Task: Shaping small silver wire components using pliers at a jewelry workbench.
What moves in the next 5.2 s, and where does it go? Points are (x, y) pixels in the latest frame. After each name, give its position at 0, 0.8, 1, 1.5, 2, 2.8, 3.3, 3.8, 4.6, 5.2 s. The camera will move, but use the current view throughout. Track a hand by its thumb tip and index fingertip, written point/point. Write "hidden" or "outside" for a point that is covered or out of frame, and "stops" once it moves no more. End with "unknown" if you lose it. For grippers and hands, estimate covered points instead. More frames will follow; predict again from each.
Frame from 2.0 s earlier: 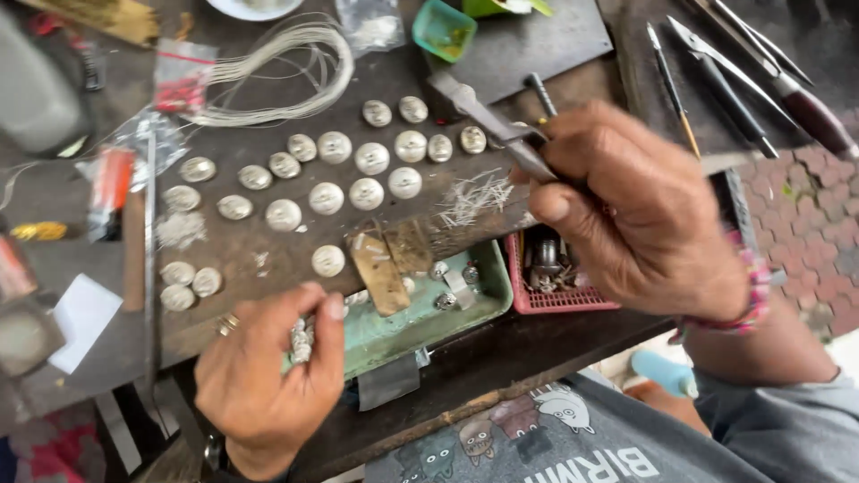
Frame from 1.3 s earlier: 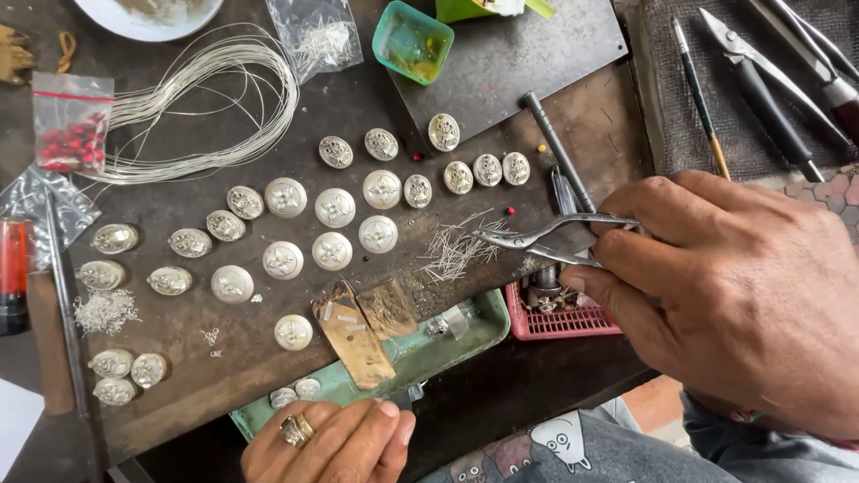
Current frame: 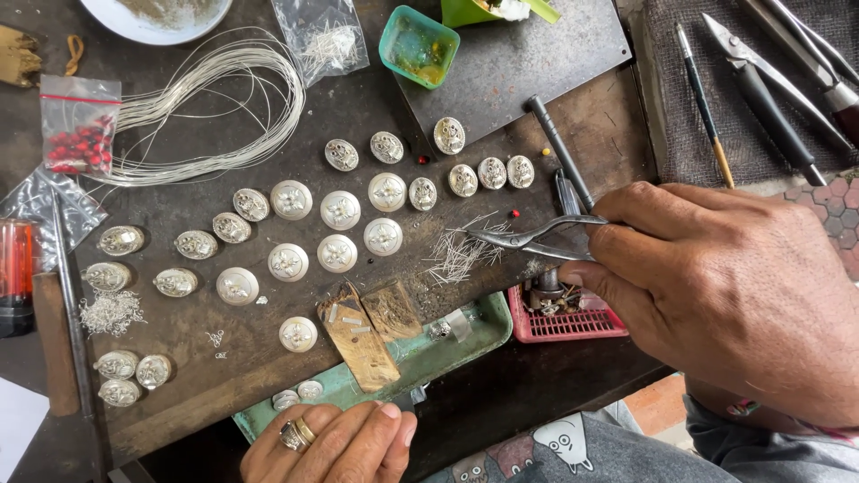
steel needle-nose pliers: (544, 240) (401, 397) (397, 404) (346, 472) outside (341, 482) (363, 441) outside (346, 479) (381, 420)
short silver wire piece: hidden (299, 434) (305, 433) hidden hidden hidden hidden hidden hidden (276, 476)
left hand: (405, 423)/(392, 409) (310, 439)/(281, 424) (294, 435)/(281, 441) outside outside outside outside outside outside outside
right hand: (570, 265)/(617, 268) (461, 389)/(472, 398) (455, 397)/(466, 405) outside outside outside (366, 482)/(391, 431) outside outside/(385, 478) (372, 454)/(412, 412)

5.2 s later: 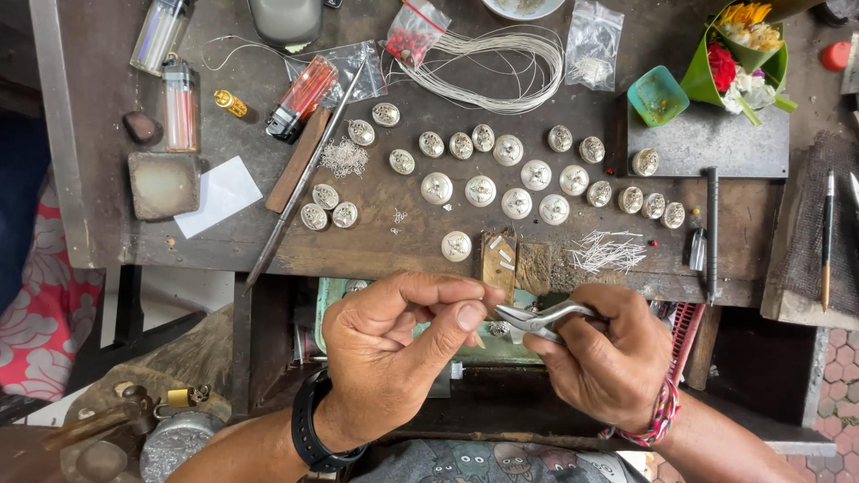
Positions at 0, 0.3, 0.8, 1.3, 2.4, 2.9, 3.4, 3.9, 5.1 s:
steel needle-nose pliers: (546, 322) (543, 317) (540, 315) (540, 314) (542, 338) (545, 336) (549, 339) (538, 328) (568, 338)
short silver wire piece: (493, 307) hidden hidden hidden hidden hidden hidden hidden (510, 325)
left hand: (473, 309)/(478, 297) (477, 310)/(481, 298) (478, 309)/(480, 295) (479, 307)/(480, 293) (489, 317)/(495, 302) (491, 313)/(500, 307) (496, 317)/(503, 309) (488, 311)/(501, 293) (505, 322)/(519, 317)
right hand: (535, 341)/(570, 329) (531, 326)/(568, 324) (531, 325)/(567, 323) (531, 323)/(560, 321) (572, 361)/(541, 385) (574, 355)/(542, 388) (580, 359)/(588, 383) (544, 354)/(553, 335) (596, 361)/(608, 364)

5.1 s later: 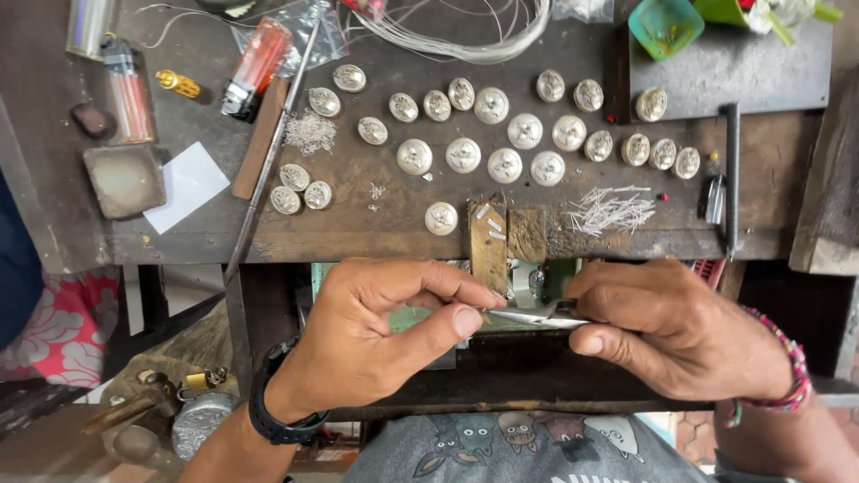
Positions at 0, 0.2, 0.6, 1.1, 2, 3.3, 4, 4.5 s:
steel needle-nose pliers: (553, 318) (563, 314) (561, 309) (537, 310) (517, 313) (513, 314) (509, 311) (504, 314)
short silver wire piece: (485, 310) (490, 307) (492, 296) (477, 290) (467, 287) (463, 287) hidden hidden
left hand: (474, 310)/(491, 302) (476, 300)/(506, 297) (479, 303)/(500, 288) (467, 301)/(482, 284) (459, 298)/(466, 281) (457, 298)/(464, 276) (437, 279)/(454, 277) (428, 265)/(453, 276)
right hand: (582, 344)/(599, 343) (600, 338)/(617, 339) (594, 331)/(606, 337) (558, 337)/(559, 330) (530, 342)/(537, 333) (528, 346)/(537, 337) (522, 335)/(528, 334) (528, 331)/(503, 367)

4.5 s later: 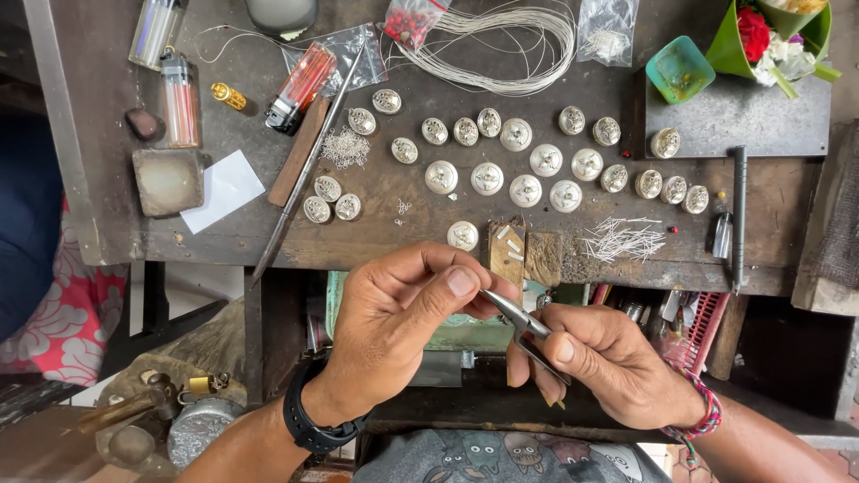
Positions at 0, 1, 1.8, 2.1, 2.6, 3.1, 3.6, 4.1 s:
left hand: (468, 275)/(488, 287) (470, 276)/(489, 288) (479, 285)/(487, 281) (481, 290)/(483, 287) (475, 293)/(478, 291) (470, 298)/(473, 295) (462, 317)/(477, 283) (463, 290)/(469, 304)
right hand: (555, 343)/(525, 379) (551, 342)/(527, 381) (573, 341)/(587, 379) (568, 343)/(584, 387) (563, 351)/(581, 382) (550, 365)/(559, 393) (551, 363)/(556, 388) (541, 356)/(556, 381)

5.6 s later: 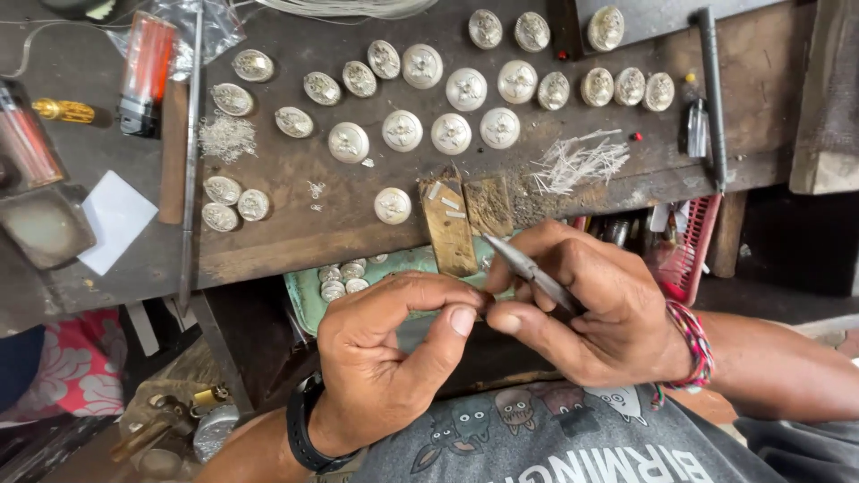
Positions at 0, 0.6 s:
steel needle-nose pliers: (540, 279) (474, 281)
left hand: (465, 306)/(474, 305) (366, 276)/(392, 266)
right hand: (499, 321)/(552, 308) (485, 312)/(498, 284)

